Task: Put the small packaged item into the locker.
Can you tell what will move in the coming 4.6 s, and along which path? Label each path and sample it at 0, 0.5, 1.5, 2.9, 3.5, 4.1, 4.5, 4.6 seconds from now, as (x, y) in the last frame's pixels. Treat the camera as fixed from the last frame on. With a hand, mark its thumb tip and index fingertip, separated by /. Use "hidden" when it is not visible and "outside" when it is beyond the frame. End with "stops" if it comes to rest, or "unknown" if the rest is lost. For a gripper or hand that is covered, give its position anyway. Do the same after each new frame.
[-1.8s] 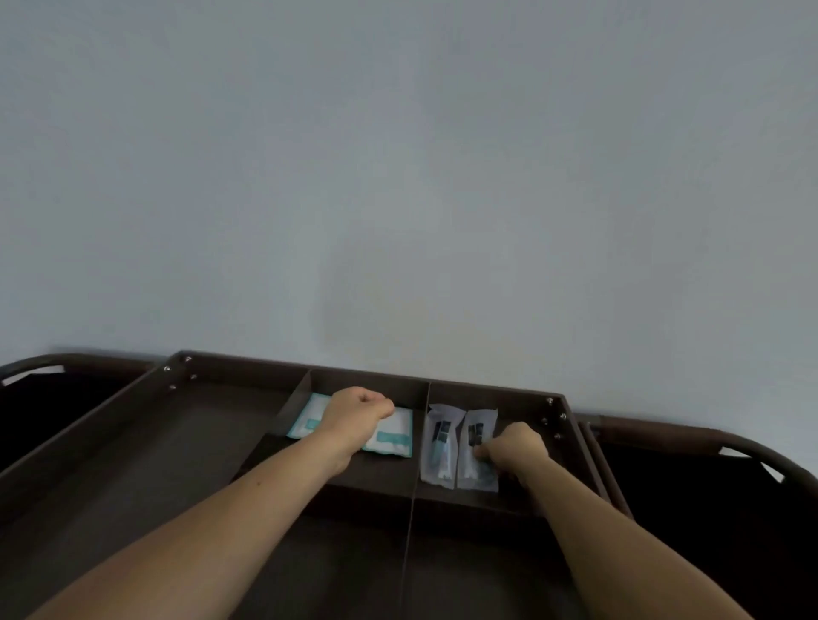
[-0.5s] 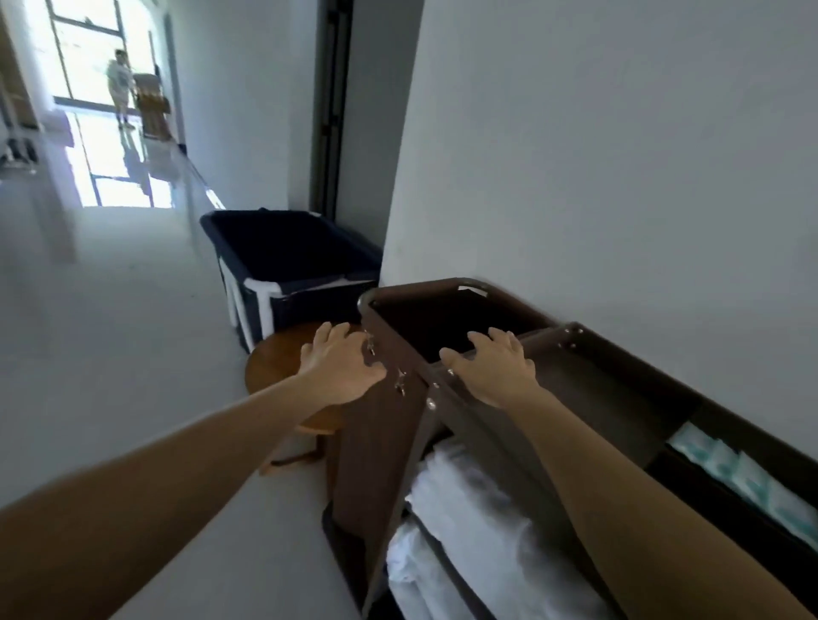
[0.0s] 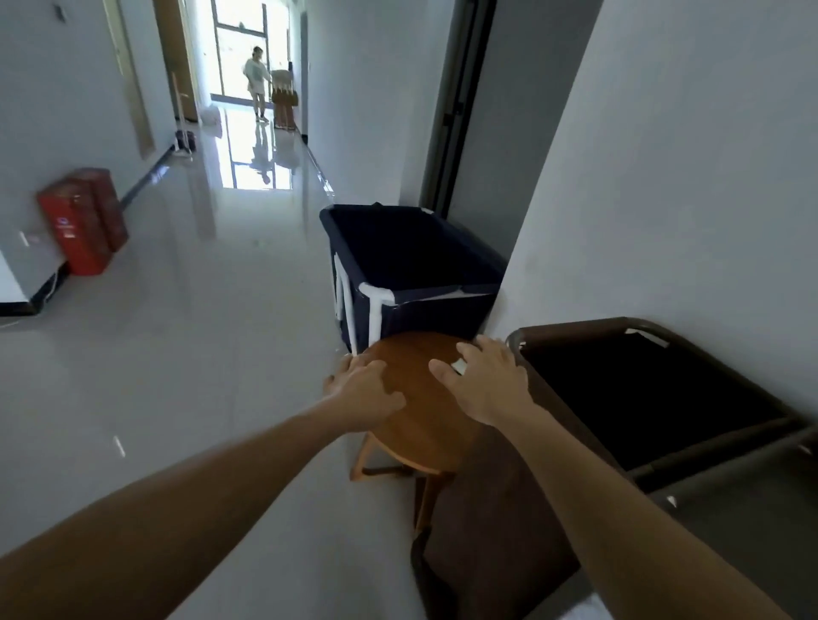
long white packet with teal border: hidden (480, 382) (480, 382) (464, 369) (461, 368) (458, 352) (463, 318) (465, 310)
long white packet with teal border: hidden (504, 379) (504, 379) (504, 379) (501, 377) (487, 360) (482, 320) (481, 305)
left hand: (403, 395)/(387, 364) (384, 315)/(369, 304) (432, 307)/(431, 303) (468, 358)/(466, 363) (468, 360)/(470, 360) (465, 341)/(466, 343) (469, 309)/(469, 310) (470, 297)/(472, 299)
right hand: (433, 356)/(458, 339) (399, 312)/(417, 314) (447, 331)/(460, 347) (461, 367)/(465, 367) (504, 393)/(514, 386) (484, 365)/(488, 365) (477, 329)/(478, 330) (476, 318)/(477, 316)

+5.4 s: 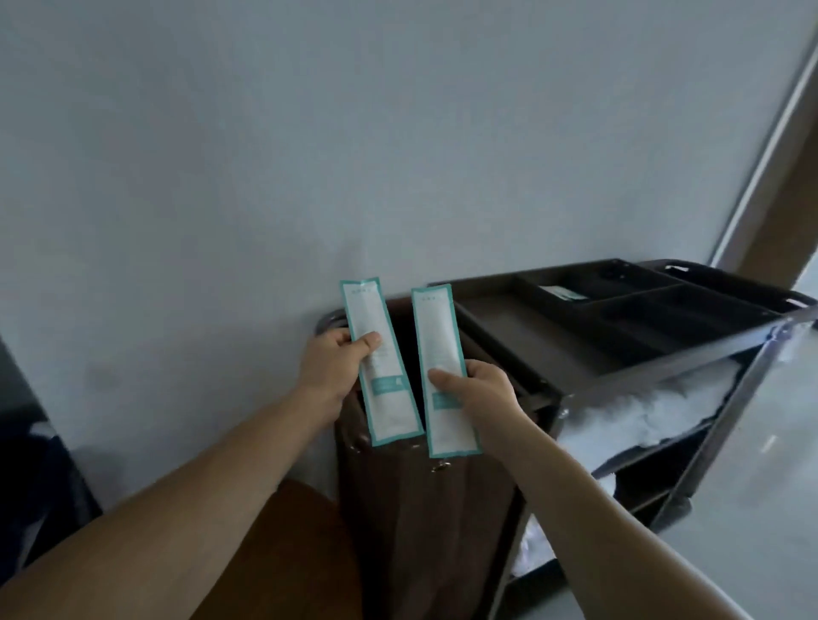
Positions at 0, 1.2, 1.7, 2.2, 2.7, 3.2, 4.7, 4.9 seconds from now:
long white packet with teal border: (381, 362) (618, 300) (617, 304) (637, 306) (656, 326) (651, 336) hidden hidden
long white packet with teal border: (444, 371) (676, 302) (642, 344) (663, 337) (663, 337) (663, 337) (663, 337) hidden
left hand: (386, 339)/(377, 345) (616, 288)/(615, 285) (609, 295)/(608, 297) (624, 297)/(625, 298) (638, 298)/(639, 303) (622, 306)/(621, 306) (509, 423)/(463, 416) (431, 510)/(390, 529)
right hand: (427, 378)/(434, 380) (659, 312)/(663, 311) (632, 356)/(629, 354) (642, 296)/(645, 312) (653, 337)/(666, 334) (651, 351)/(663, 347) (539, 385)/(508, 347) (464, 433)/(427, 393)

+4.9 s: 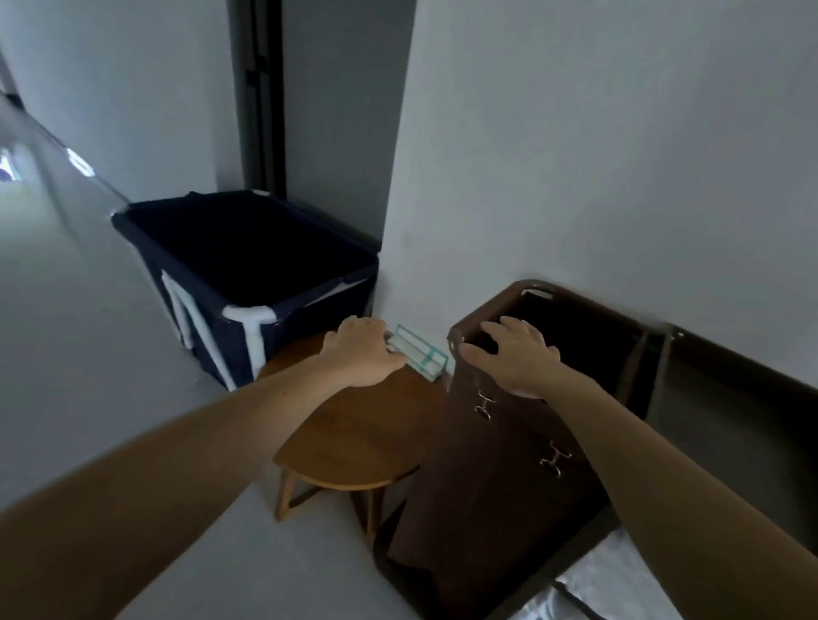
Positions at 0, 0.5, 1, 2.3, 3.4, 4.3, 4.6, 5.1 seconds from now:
long white packet with teal border: (414, 357) (414, 357) (414, 357) (404, 360) (368, 356) (358, 295) (383, 267) (508, 324)
long white packet with teal border: (419, 350) (419, 350) (419, 350) (419, 350) (399, 368) (382, 304) (400, 274) (525, 351)
left hand: (403, 354)/(384, 346) (347, 292)/(332, 278) (351, 276)/(342, 271) (387, 350)/(384, 355) (370, 349)/(370, 351) (360, 287)/(361, 291) (385, 259)/(384, 265) (515, 318)/(515, 318)
right hand: (463, 343)/(483, 319) (393, 275)/(406, 269) (384, 271)/(394, 279) (408, 369)/(421, 364) (397, 373)/(407, 376) (381, 309)/(378, 309) (397, 277)/(397, 282) (525, 350)/(527, 359)

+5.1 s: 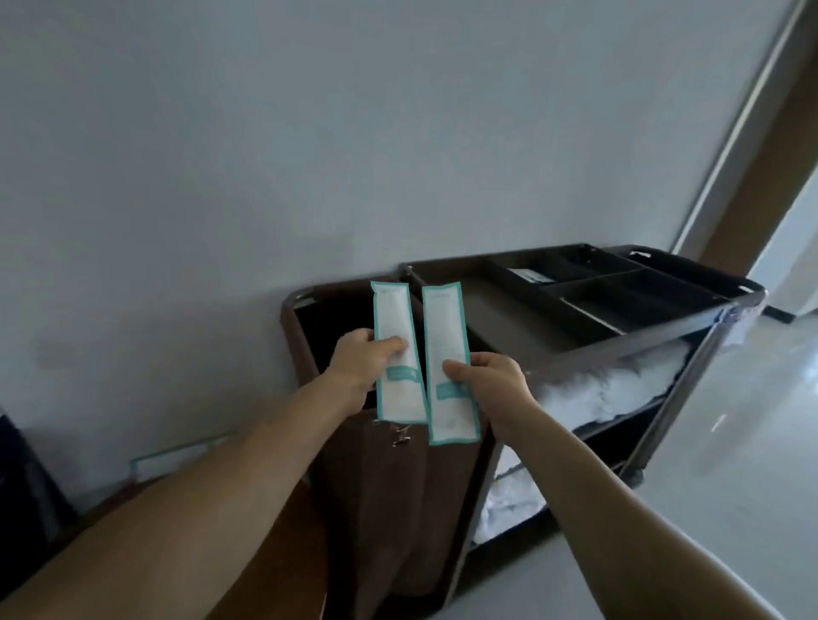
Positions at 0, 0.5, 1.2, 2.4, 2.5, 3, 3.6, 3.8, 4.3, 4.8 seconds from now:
long white packet with teal border: (399, 353) (604, 354) (566, 293) (562, 294) (575, 297) (600, 313) (592, 322) (590, 321) (586, 307) (586, 307)
long white packet with teal border: (450, 363) (713, 381) (642, 292) (621, 319) stops
left hand: (405, 343)/(398, 344) (640, 350)/(634, 344) (594, 280)/(585, 278) (604, 277)/(596, 280) (609, 280)/(603, 280) (611, 280)/(613, 280) (603, 277)/(603, 278) (605, 278)/(606, 278) (586, 294)/(553, 288) (490, 382)/(440, 391)
right hand: (441, 362)/(446, 367) (701, 382)/(708, 387) (635, 295)/(642, 295) (619, 282)/(622, 295) (622, 275)/(623, 290) (632, 310)/(640, 305) (632, 313)/(622, 312) (633, 317)/(623, 321) (601, 302)/(583, 296) (502, 366)/(468, 348)

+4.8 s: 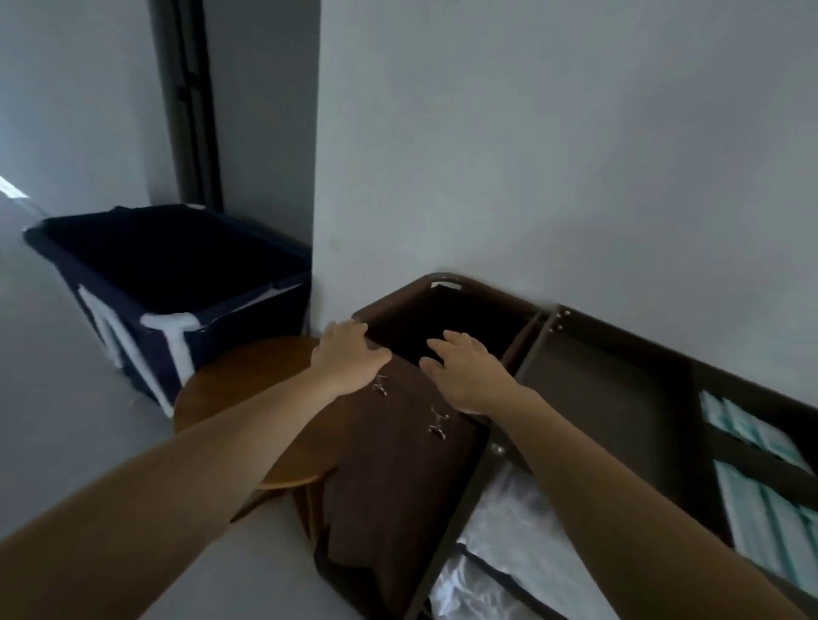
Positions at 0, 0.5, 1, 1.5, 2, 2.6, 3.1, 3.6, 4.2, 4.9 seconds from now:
flat white sachet with teal border: hidden hidden (355, 352) (355, 352) (355, 352) (355, 352) (355, 356) (357, 360) (335, 367) (325, 357)
left hand: (393, 350)/(375, 340) (238, 321)/(223, 301) (250, 271)/(236, 267) (270, 272)/(270, 272) (306, 312)/(306, 314) (330, 339)/(329, 343) (330, 344)/(333, 345) (335, 346)/(337, 347) (325, 351)/(324, 356) (321, 344)/(325, 344)
right hand: (423, 355)/(429, 334) (260, 305)/(273, 299) (276, 268)/(288, 268) (306, 285)/(325, 285) (333, 330)/(352, 327) (351, 357)/(363, 351) (357, 360)/(369, 359) (369, 360)/(383, 367) (341, 370)/(344, 373) (362, 353)/(366, 356)

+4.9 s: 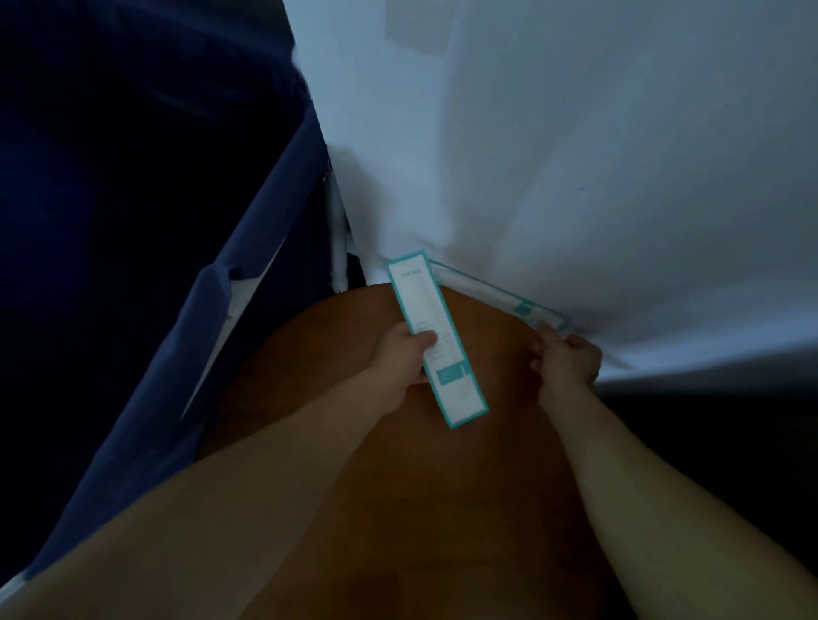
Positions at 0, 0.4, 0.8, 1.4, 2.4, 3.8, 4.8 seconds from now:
flat white sachet with teal border: (437, 339) (434, 341) (425, 345) (386, 375) (383, 455) hidden hidden
flat white sachet with teal border: (498, 298) (493, 294) (480, 290) (438, 393) (493, 549) hidden hidden
left hand: (433, 338)/(437, 329) (432, 337)/(433, 330) (421, 340)/(424, 333) (383, 379)/(384, 365) (367, 479)/(366, 477) unknown
right hand: (533, 325)/(550, 340) (526, 303)/(559, 321) (525, 305)/(550, 318) (481, 426)/(485, 422) (471, 579)/(471, 569) unknown

